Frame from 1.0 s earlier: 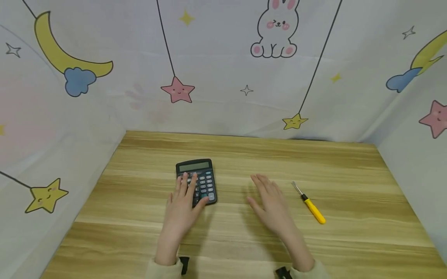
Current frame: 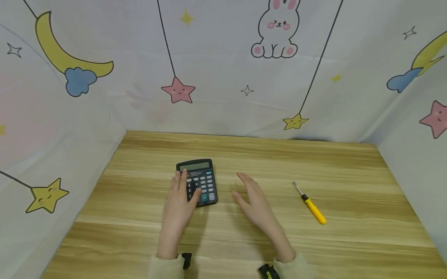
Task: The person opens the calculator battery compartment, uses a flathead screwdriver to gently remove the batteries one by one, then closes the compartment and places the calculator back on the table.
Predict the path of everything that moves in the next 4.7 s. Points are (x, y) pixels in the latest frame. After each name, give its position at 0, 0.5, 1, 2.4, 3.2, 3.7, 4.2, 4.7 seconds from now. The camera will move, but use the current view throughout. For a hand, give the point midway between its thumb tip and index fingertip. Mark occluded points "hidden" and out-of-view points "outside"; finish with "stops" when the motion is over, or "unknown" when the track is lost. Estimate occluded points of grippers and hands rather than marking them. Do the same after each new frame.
left hand: (189, 178) (183, 176) (182, 176) (179, 182) (178, 183) (180, 183) (179, 182) (175, 178)

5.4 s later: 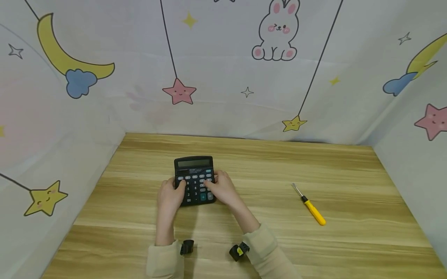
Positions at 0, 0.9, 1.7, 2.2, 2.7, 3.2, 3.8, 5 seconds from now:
left hand: (176, 179) (176, 175) (178, 174) (178, 172) (179, 171) (178, 168) (175, 168) (179, 172)
right hand: (205, 176) (206, 173) (207, 169) (208, 165) unknown

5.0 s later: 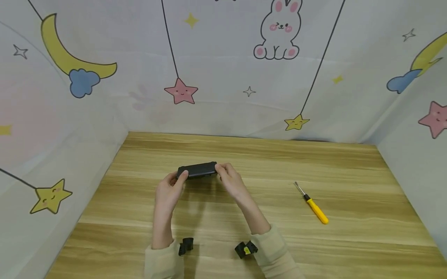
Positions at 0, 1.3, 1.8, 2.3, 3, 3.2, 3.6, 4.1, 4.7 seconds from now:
black desktop calculator: (198, 171) (201, 183) stops
left hand: (181, 171) (184, 179) (185, 181) (186, 184) (185, 185) (185, 188) (186, 189) (188, 188) (190, 189)
right hand: (213, 165) (211, 174) (211, 175) (211, 178) (211, 178) (210, 179) (210, 180) (210, 180) (201, 184)

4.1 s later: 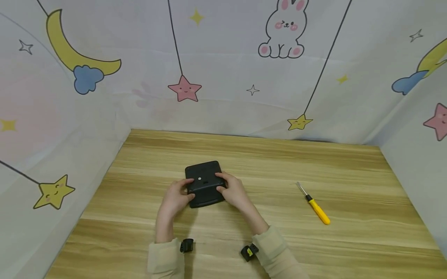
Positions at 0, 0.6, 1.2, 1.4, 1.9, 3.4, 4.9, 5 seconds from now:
right hand: (213, 178) (203, 182) (202, 184) (202, 184) (202, 184) stops

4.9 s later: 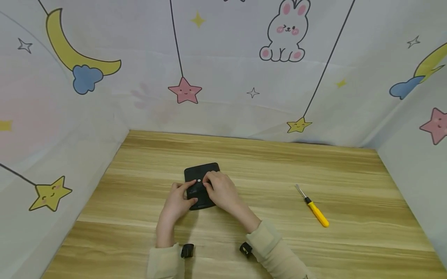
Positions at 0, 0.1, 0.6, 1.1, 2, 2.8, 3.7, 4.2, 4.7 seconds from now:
small black battery cover: (202, 189) (202, 189) (203, 188) (210, 189) (221, 190) (231, 197) (237, 203) stops
right hand: (200, 183) (201, 182) (203, 182) (209, 182) (219, 185) (228, 189) (234, 196) stops

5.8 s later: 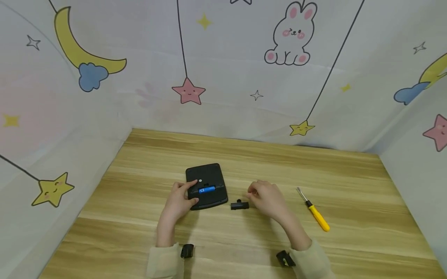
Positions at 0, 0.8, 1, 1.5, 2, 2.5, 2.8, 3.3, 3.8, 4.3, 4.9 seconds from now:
right hand: (243, 194) (259, 200) (265, 202) (278, 202) (290, 204) (302, 206) (306, 208) stops

